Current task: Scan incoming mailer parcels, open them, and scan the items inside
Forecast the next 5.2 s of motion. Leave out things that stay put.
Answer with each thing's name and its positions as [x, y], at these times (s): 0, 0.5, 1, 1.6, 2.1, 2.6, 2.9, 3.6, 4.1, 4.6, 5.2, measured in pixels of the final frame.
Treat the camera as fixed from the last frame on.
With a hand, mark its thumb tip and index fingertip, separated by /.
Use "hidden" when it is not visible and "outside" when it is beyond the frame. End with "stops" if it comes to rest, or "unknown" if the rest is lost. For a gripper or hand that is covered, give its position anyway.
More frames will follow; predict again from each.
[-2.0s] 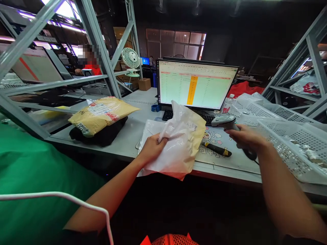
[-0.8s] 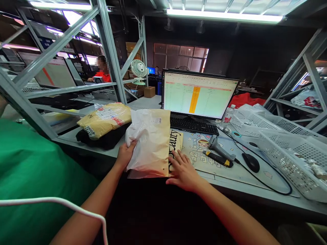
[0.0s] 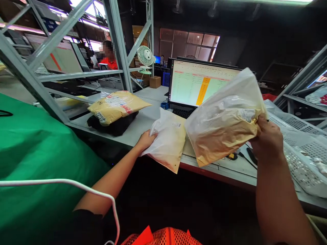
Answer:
gray handheld barcode scanner: [228, 141] [228, 141] [228, 141] [228, 141] [228, 141] [227, 139] [227, 135] [222, 131] [225, 140] [228, 143] [228, 143]
white and yellow plastic pouch: [168, 140] [166, 157] stops
white and yellow plastic pouch: [227, 119] [217, 130] [188, 141] [173, 143] [169, 143] [169, 144] [169, 144] [169, 144] [167, 145] [157, 139] [158, 140]
left hand: [157, 134]/[155, 134] [195, 129]/[187, 110] [183, 128]/[178, 117] [170, 129]/[164, 116] [194, 164]/[193, 148] [195, 164]/[194, 149] [195, 164]/[194, 149] [195, 150]/[193, 142] [163, 131]/[153, 124] [156, 125]/[154, 127] [154, 124]/[152, 126]
right hand: [250, 118]/[250, 119] [248, 105]/[227, 104] [216, 117]/[217, 122] [195, 127]/[199, 132] [203, 124]/[202, 125] [223, 145]/[229, 142] [225, 140]/[228, 141] [220, 136]/[224, 139] [222, 144]/[227, 140] [250, 152]/[254, 148] [249, 153]/[251, 148]

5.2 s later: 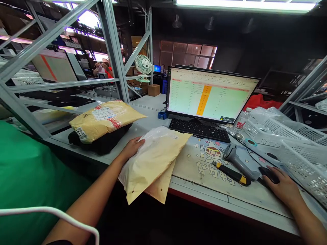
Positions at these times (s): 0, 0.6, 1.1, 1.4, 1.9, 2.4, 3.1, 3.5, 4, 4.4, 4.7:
gray handheld barcode scanner: [237, 159] [231, 159] [229, 161] stops
black wired computer mouse: [269, 176] [273, 180] [268, 173] [267, 173] [260, 173] [260, 173] [260, 173] [260, 173] [261, 174] stops
right hand: [263, 175]/[265, 166] [231, 167]/[236, 155] [259, 168]/[267, 162] [263, 173]/[270, 166] [255, 172]/[259, 165] [256, 172]/[258, 166] [257, 172]/[260, 167] [256, 172]/[260, 167] [257, 174]/[260, 167] stops

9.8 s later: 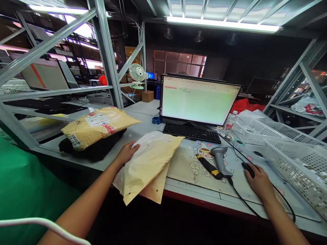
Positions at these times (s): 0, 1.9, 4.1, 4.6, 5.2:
white and yellow plastic pouch: [146, 163] [130, 152] stops

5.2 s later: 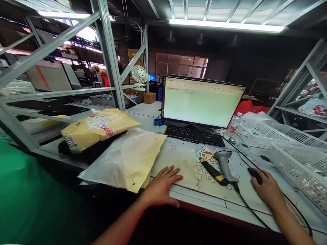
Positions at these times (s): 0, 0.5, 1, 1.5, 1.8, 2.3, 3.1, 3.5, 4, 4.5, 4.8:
white and yellow plastic pouch: [129, 158] [129, 158] [129, 158] [129, 158] [129, 158] [129, 158] [129, 158] [129, 158] [135, 155] [136, 157] [136, 160]

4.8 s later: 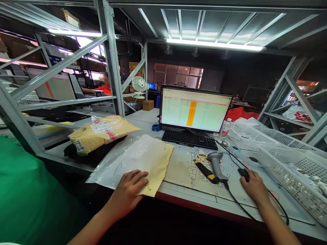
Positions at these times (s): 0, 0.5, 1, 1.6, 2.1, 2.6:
white and yellow plastic pouch: hidden hidden [140, 181] hidden hidden [148, 165]
white and yellow plastic pouch: [135, 162] [132, 161] [127, 155] [129, 158] [130, 158] [134, 161]
left hand: [137, 189]/[148, 183] [134, 188]/[147, 172] [129, 174]/[138, 159] [121, 180]/[139, 166] [118, 184]/[138, 166] [111, 182]/[117, 172]
right hand: [243, 174]/[245, 169] [243, 175]/[244, 169] [244, 175]/[244, 170] [243, 176]/[243, 169] [242, 176]/[243, 169] [226, 167]/[232, 150]

